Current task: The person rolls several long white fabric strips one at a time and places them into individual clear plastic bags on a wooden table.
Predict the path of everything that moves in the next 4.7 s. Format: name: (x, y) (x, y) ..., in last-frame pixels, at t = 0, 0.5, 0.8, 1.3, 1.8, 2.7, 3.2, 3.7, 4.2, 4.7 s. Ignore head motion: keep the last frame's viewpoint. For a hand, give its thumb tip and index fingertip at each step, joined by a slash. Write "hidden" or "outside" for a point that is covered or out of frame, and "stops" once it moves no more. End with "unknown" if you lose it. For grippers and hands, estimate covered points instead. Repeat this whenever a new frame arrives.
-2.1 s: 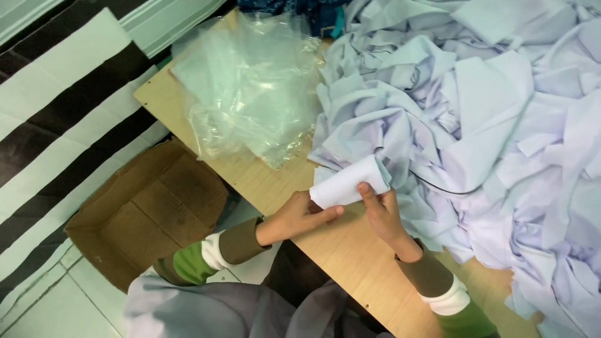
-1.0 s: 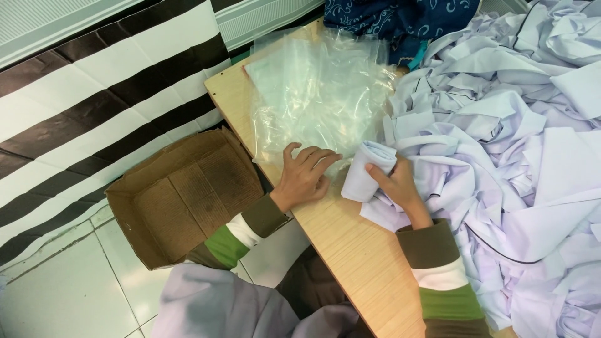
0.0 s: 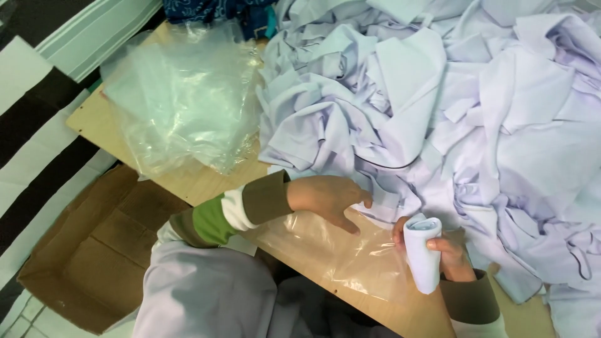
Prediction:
rolled white fabric: (424, 253) (461, 256) (471, 239) (456, 230) (456, 229) (447, 240) (442, 232) (439, 232) (427, 235) (427, 233)
clear plastic bag: (333, 249) (357, 240) (359, 234) (362, 239) (360, 242) (360, 248) (360, 251) (361, 251) (357, 243) (356, 242)
left hand: (356, 233)/(366, 209) (399, 231)/(393, 218) (396, 225)/(409, 209) (398, 226)/(408, 225) (398, 234)/(408, 224) (413, 242)/(412, 220) (420, 237)/(407, 228) (421, 237)/(408, 228) (420, 226)/(409, 219) (424, 219)/(424, 207)
right hand: (429, 245)/(401, 238) (479, 249)/(439, 208) (492, 226)/(468, 214) (475, 220)/(459, 207) (467, 232)/(469, 217) (445, 247)/(458, 237) (429, 251)/(437, 230) (434, 241)/(444, 216) (427, 243)/(441, 216) (427, 240)/(436, 218)

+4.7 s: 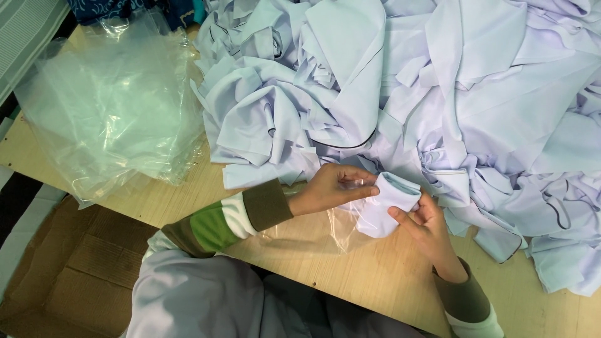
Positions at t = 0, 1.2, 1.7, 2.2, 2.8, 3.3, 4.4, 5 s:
rolled white fabric: (387, 205) (376, 220) (377, 218) (364, 211) (357, 219) (357, 220) (338, 232) (358, 207)
clear plastic bag: (317, 226) (313, 228) (314, 228) (311, 223) (313, 224) (316, 231) (318, 237) (366, 197)
left hand: (378, 192)/(379, 178) (375, 196)/(379, 189) (370, 211)/(366, 193) (374, 197)/(365, 186) (372, 210)/(369, 180) (369, 212)/(369, 190) (364, 218)/(371, 193) (371, 175)/(367, 148)
right hand: (389, 211)/(397, 186) (383, 225)/(382, 210) (383, 219)/(383, 212) (387, 208)/(387, 193) (373, 218)/(370, 210) (376, 228)/(380, 207) (361, 239)/(363, 225) (377, 206)/(371, 199)

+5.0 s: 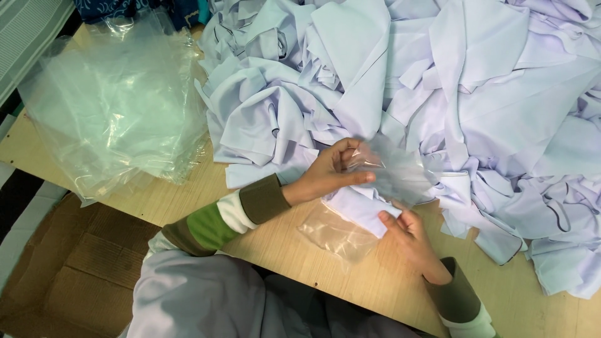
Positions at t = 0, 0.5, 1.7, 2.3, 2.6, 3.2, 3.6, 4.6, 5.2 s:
rolled white fabric: (362, 208) (381, 214) (372, 214) (372, 213) (375, 211) (353, 214) (296, 213) (221, 177) (210, 177)
clear plastic bag: (370, 199) (401, 185) (407, 170) (405, 165) (406, 161) (383, 161) (304, 163) (221, 127) (216, 121)
left hand: (376, 177)/(371, 150) (376, 193)/(379, 185) (371, 192)/(374, 187) (375, 197)/(374, 186) (373, 198)/(375, 181) (352, 194)/(355, 190) (276, 182)/(290, 194) (262, 190)/(262, 181) (276, 180)/(272, 164)
right hand: (380, 208)/(374, 201) (416, 207)/(402, 190) (392, 201)/(387, 193) (399, 200)/(390, 197) (412, 197)/(402, 184) (390, 210)/(378, 197) (334, 207)/(321, 191) (294, 167)/(292, 160) (336, 180)/(345, 160)

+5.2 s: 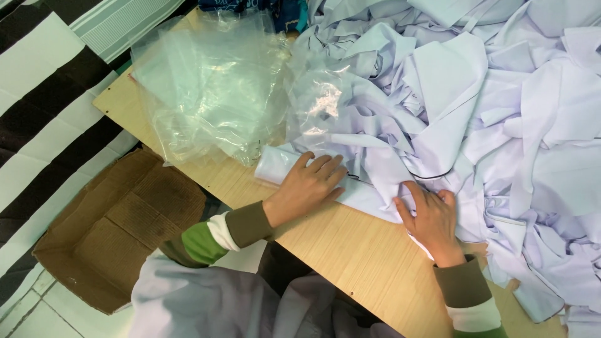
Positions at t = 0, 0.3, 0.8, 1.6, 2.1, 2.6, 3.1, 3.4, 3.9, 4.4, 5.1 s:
curved white fabric piece with black edge: (383, 167) (404, 181) (466, 217) (413, 265) (417, 262) (431, 265) (423, 257) (424, 253) (415, 249) (424, 267) (428, 257)
crumpled white fabric piece: hidden hidden hidden (431, 218) (431, 218) (524, 186) (479, 137) stops
left hand: (342, 186)/(343, 170) (343, 167)/(349, 162) (389, 169)/(394, 171) (379, 212)/(379, 213) (381, 227)/(384, 225) (378, 210)/(384, 211) (394, 201)/(385, 197) (401, 216)/(394, 210) (377, 190)/(375, 181) (369, 216)/(398, 196) (372, 230)/(376, 220)
right hand: (395, 200)/(408, 183) (439, 208)/(439, 205) (569, 250)/(580, 248) (456, 256)/(446, 248) (425, 241)/(458, 213) (552, 185)/(549, 184) (456, 197)/(469, 181) (405, 245)/(407, 217) (446, 287)/(444, 280) (474, 305)/(474, 306) (481, 290)/(485, 276)

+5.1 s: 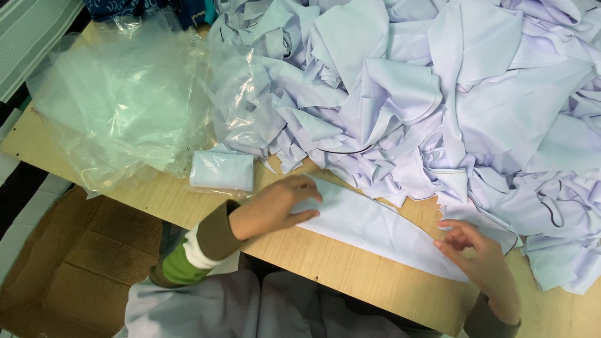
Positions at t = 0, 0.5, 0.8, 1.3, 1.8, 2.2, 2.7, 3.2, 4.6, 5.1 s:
crumpled white fabric piece: (396, 97) (396, 97) (396, 97) (396, 97) (396, 97) (396, 97) (396, 97) (396, 97) (398, 101) (359, 114)
left hand: (316, 214)/(319, 203) (312, 237)/(308, 233) (310, 237)/(307, 232) (317, 245)/(308, 231) (315, 228)/(317, 196) (316, 230)/(314, 192) (314, 227)/(308, 187) (307, 233)/(301, 232) (331, 157)/(319, 144) (320, 166)/(309, 159)
right hand: (437, 245)/(439, 231) (400, 266)/(399, 265) (400, 266)/(400, 269) (398, 271)/(399, 269) (410, 262)/(414, 236) (412, 264)/(420, 239) (409, 265)/(419, 240) (402, 271)/(400, 270) (431, 126)/(430, 120) (354, 162)/(356, 136)

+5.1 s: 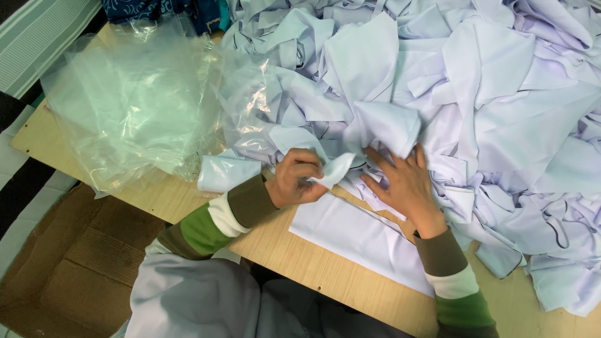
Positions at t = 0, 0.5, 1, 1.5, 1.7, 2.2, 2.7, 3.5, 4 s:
long white fabric strip: (319, 160) (323, 171) (343, 182) (424, 182) (447, 180) (362, 183) (345, 188) (382, 185) (379, 197)
left hand: (330, 179)/(319, 172) (349, 226)/(359, 223) (362, 210)/(363, 187) (325, 175)/(347, 155) (312, 158)/(333, 135) (310, 141)/(341, 122) (330, 169)/(361, 146) (357, 225)/(368, 208) (361, 207)/(357, 199)
right hand: (361, 176)/(365, 150) (372, 213)/(350, 172) (386, 196)/(377, 197) (515, 182)/(534, 187) (585, 185)/(579, 204) (427, 207)/(422, 197) (355, 209)/(357, 180) (393, 208)/(385, 179) (404, 227)/(390, 201)

